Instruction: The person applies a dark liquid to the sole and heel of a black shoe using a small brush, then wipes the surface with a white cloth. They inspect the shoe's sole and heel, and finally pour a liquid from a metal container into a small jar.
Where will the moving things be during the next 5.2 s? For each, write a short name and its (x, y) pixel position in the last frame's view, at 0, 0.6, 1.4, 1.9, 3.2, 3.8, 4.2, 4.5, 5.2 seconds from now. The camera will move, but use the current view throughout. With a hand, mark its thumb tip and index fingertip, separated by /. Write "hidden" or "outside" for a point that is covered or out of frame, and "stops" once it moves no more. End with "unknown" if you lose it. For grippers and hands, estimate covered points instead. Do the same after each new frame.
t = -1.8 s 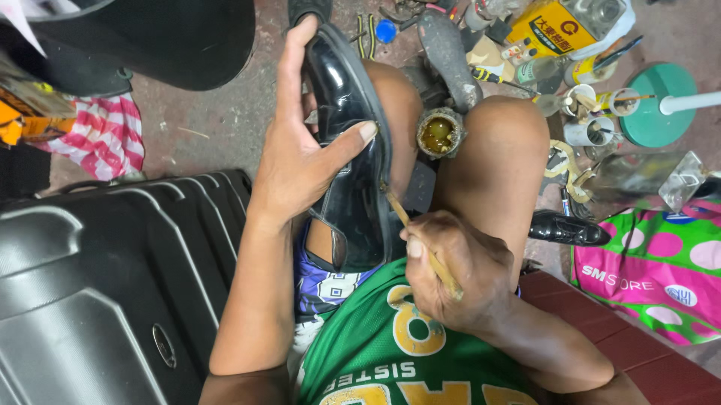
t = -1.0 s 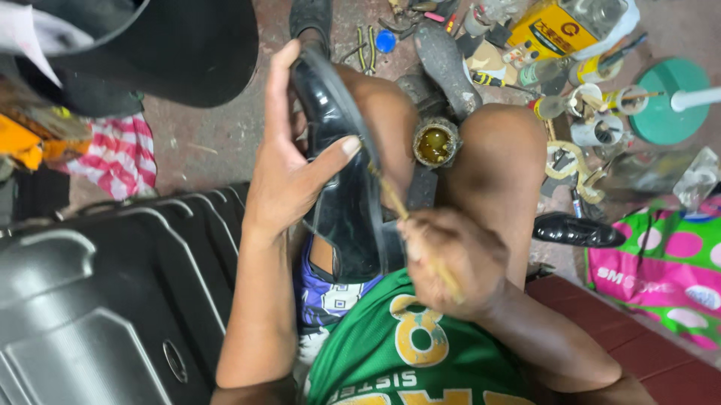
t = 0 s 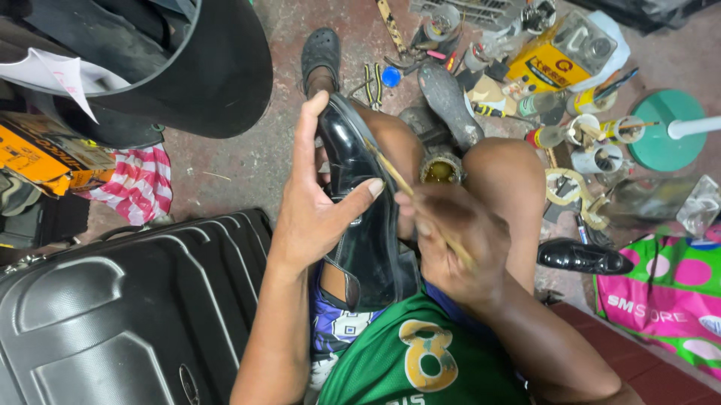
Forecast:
small wooden-handled brush: (421, 206) (420, 188) (482, 195) (584, 207) (451, 239) (445, 241) (451, 247) (444, 232) (430, 211)
right hand: (417, 212)/(420, 196) (410, 188)/(419, 179) (469, 191)/(473, 180) (613, 210)/(581, 208) (458, 238)/(452, 225) (446, 244)/(447, 231) (453, 240)/(447, 231) (446, 230)/(443, 219) (432, 210)/(429, 197)

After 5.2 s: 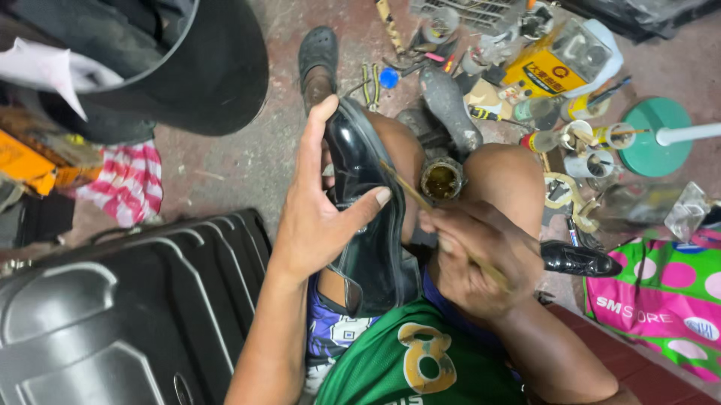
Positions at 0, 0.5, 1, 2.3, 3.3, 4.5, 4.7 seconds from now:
small wooden-handled brush: (444, 224) (444, 206) (457, 267) (516, 186) (462, 260) (444, 273) (455, 270)
right hand: (446, 223)/(444, 209) (442, 206)/(442, 199) (458, 261)/(456, 252) (501, 192)/(495, 182) (461, 250)/(458, 243) (433, 261)/(437, 255) (439, 260)/(443, 254)

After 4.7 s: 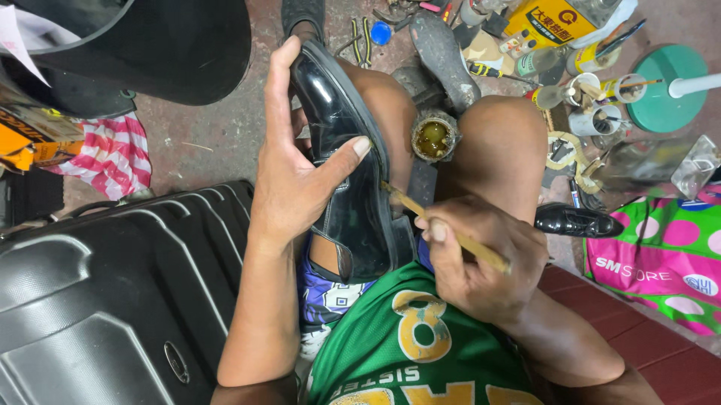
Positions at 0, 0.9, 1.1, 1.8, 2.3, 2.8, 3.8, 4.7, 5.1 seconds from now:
black leather dress shoe: (347, 163) (351, 162) (354, 157) (355, 159) (352, 161) (357, 160) (359, 157) (365, 161) (362, 156)
small wooden-handled brush: (445, 226) (457, 194) (462, 168) (437, 115) (613, 78) (475, 128) (491, 135) (491, 119) (650, 70)
left hand: (365, 147)/(290, 50) (366, 144)/(294, 42) (368, 143)/(297, 44) (373, 144)/(303, 36) (370, 147)/(302, 40) (379, 138)/(304, 25) (384, 131)/(311, 22) (395, 138)/(327, 20) (395, 142)/(312, 31)
right hand: (427, 217)/(432, 210) (443, 178)/(441, 180) (444, 154)/(449, 152) (423, 106)/(425, 103) (535, 96)/(568, 73) (461, 126)/(460, 121) (503, 134)/(500, 127) (503, 120)/(497, 109) (672, 106)/(670, 58)

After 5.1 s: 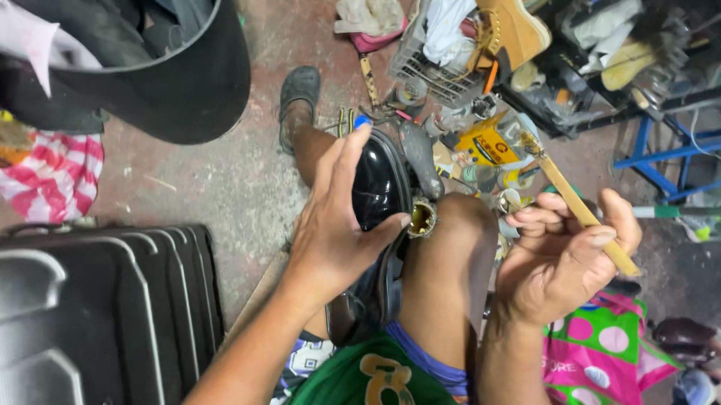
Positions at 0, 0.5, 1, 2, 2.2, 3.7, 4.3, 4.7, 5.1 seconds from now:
black leather dress shoe: (375, 232) (393, 224) (379, 222) (370, 224) (363, 224) (376, 229) (361, 246) (312, 227) (291, 222)
small wooden-handled brush: (581, 209) (465, 257) (461, 266) (475, 254) (483, 257) (453, 127) (486, 251) (443, 233) (412, 223)
left hand: (401, 224)/(355, 130) (393, 212)/(339, 145) (273, 194)/(296, 218) (348, 265)/(341, 265) (344, 267)/(327, 276) (288, 229)/(279, 223) (288, 236)/(316, 230) (297, 233)/(302, 207) (294, 246)/(295, 225)
right hand: (596, 237)/(592, 204) (384, 317)/(443, 256) (374, 324)/(436, 264) (408, 327)/(454, 245) (434, 327)/(465, 245) (506, 179)/(445, 137) (432, 324)/(458, 271) (420, 274)/(429, 246) (383, 275)/(395, 241)

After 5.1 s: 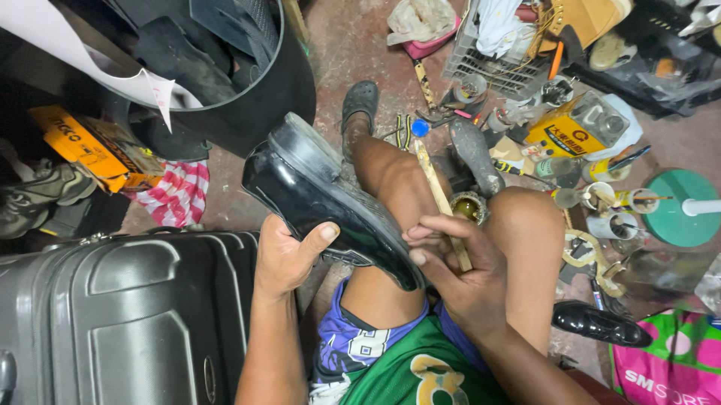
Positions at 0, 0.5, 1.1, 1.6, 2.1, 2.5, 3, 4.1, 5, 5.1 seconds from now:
black leather dress shoe: (329, 207) (321, 203) (308, 193) (318, 210) (318, 202) (314, 196) stops
small wooden-handled brush: (443, 205) (423, 184) (539, 227) (525, 228) (485, 214) (545, 217) (458, 267) (444, 264) (444, 255) (444, 254)
left hand: (331, 227)/(334, 211) (330, 218)/(334, 211) (310, 201)/(313, 196) (340, 234)/(340, 221) (340, 230)/(338, 218) (328, 215)/(329, 211) (315, 202)/(318, 202) (320, 203)/(318, 199) (325, 198)/(322, 199) (324, 197)/(325, 196)
right hand: (416, 256)/(426, 222) (400, 237)/(407, 197) (551, 238)/(536, 202) (529, 217)/(530, 215) (474, 211)/(477, 202) (564, 205)/(550, 211) (473, 274)/(469, 261) (459, 269)/(453, 262) (457, 259)/(450, 251) (455, 257)/(447, 248)

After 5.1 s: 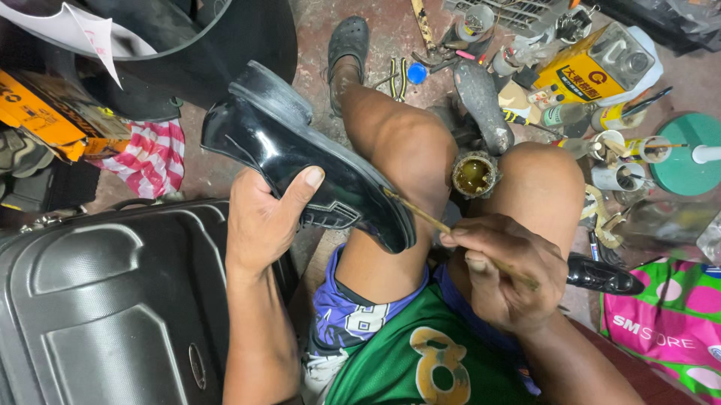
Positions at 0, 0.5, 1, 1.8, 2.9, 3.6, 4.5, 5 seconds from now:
black leather dress shoe: (306, 163) (315, 162) (307, 157) (315, 145) (320, 146) (313, 150) (314, 159) (316, 156)
small wooden-handled brush: (460, 236) (450, 229) (450, 254) (454, 186) (472, 194) (487, 172) (473, 214) (475, 236)
left hand: (319, 170)/(320, 167) (335, 179)/(330, 172) (311, 160)/(314, 160) (309, 134)/(312, 132) (333, 144)/(327, 144) (326, 162)/(320, 165) (332, 168)/(328, 171) (332, 164)/(324, 169)
right hand: (472, 239)/(464, 228) (460, 242)/(461, 227) (463, 262)/(460, 246) (450, 181)/(445, 179) (472, 187)/(465, 186) (476, 177)/(480, 171) (491, 216)/(478, 208) (484, 238)/(480, 229)

